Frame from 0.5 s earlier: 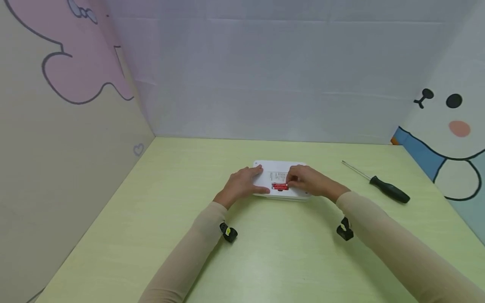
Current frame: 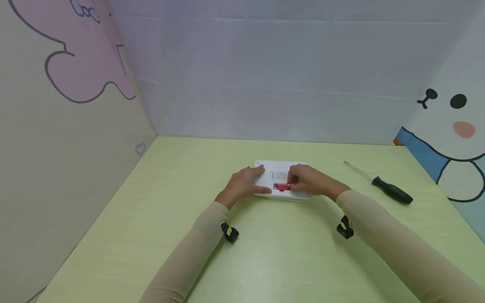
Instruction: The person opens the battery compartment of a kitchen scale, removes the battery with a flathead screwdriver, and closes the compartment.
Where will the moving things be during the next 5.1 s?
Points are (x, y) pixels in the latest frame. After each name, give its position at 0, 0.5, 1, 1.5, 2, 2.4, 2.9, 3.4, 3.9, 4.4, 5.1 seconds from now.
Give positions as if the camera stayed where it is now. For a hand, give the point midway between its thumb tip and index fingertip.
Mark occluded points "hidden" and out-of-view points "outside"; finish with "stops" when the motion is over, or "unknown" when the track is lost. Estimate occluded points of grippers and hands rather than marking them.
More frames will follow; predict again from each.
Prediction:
red battery: (282, 185) (282, 186) (287, 185) (324, 178) (362, 190) (364, 192) stops
right hand: (289, 185) (289, 186) (295, 184) (331, 181) (366, 193) (369, 197) (369, 196) (324, 178) (289, 189) (288, 190) (294, 187)

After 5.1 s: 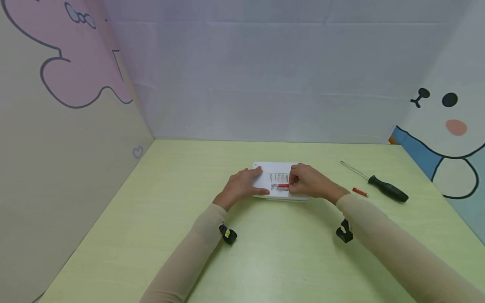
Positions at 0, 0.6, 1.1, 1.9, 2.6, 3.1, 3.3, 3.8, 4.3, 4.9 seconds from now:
red battery: (284, 186) (323, 175) (354, 189) (359, 196) hidden hidden hidden hidden hidden hidden
white plastic battery cover: (335, 193) (335, 193) (335, 193) (335, 193) (335, 193) (335, 193) (335, 194) (336, 194) (331, 187) (292, 178)
right hand: (290, 187) (329, 178) (358, 193) (364, 200) (343, 195) (341, 196) (340, 197) (341, 198) (335, 191) (300, 181)

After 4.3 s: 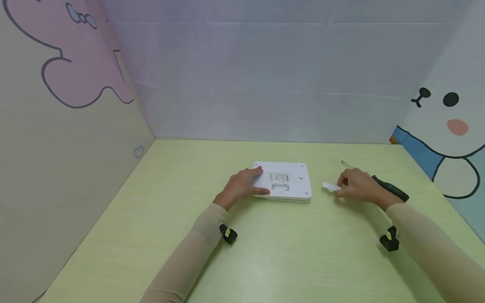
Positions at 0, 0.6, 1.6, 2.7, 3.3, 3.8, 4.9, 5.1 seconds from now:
white plastic battery cover: (331, 187) (293, 178) (280, 187) stops
right hand: (335, 190) (300, 181) (286, 188) (282, 175) (285, 175) (310, 173) (309, 183) (310, 183)

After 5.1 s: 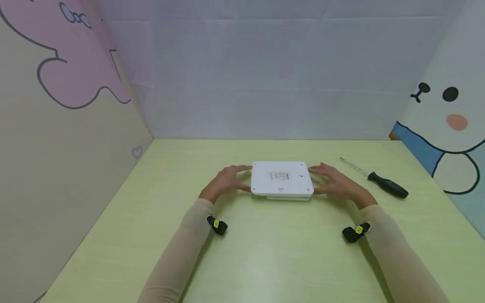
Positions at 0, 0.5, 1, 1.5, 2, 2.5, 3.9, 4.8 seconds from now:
white kitchen scale: (282, 179) (284, 177) (285, 174) (285, 171) (283, 167) (283, 164) (282, 164) (281, 173)
left hand: (251, 178) (252, 176) (253, 174) (251, 171) (250, 166) (252, 164) (253, 170) (252, 181)
right hand: (309, 181) (311, 178) (312, 176) (313, 174) (311, 171) (311, 167) (307, 172) (307, 179)

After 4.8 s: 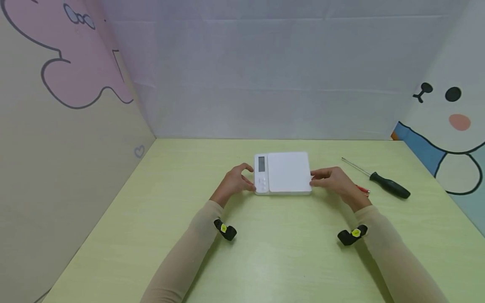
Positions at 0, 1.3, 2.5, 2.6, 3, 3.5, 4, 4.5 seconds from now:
white kitchen scale: (283, 173) (282, 181) (282, 181) (282, 181) (280, 182) (279, 182) (280, 183) hidden
left hand: (253, 181) (250, 177) (256, 167) (254, 169) (251, 177) (252, 186) (255, 188) unknown
right hand: (308, 179) (312, 190) (301, 203) (303, 201) (303, 197) (302, 195) (300, 188) unknown

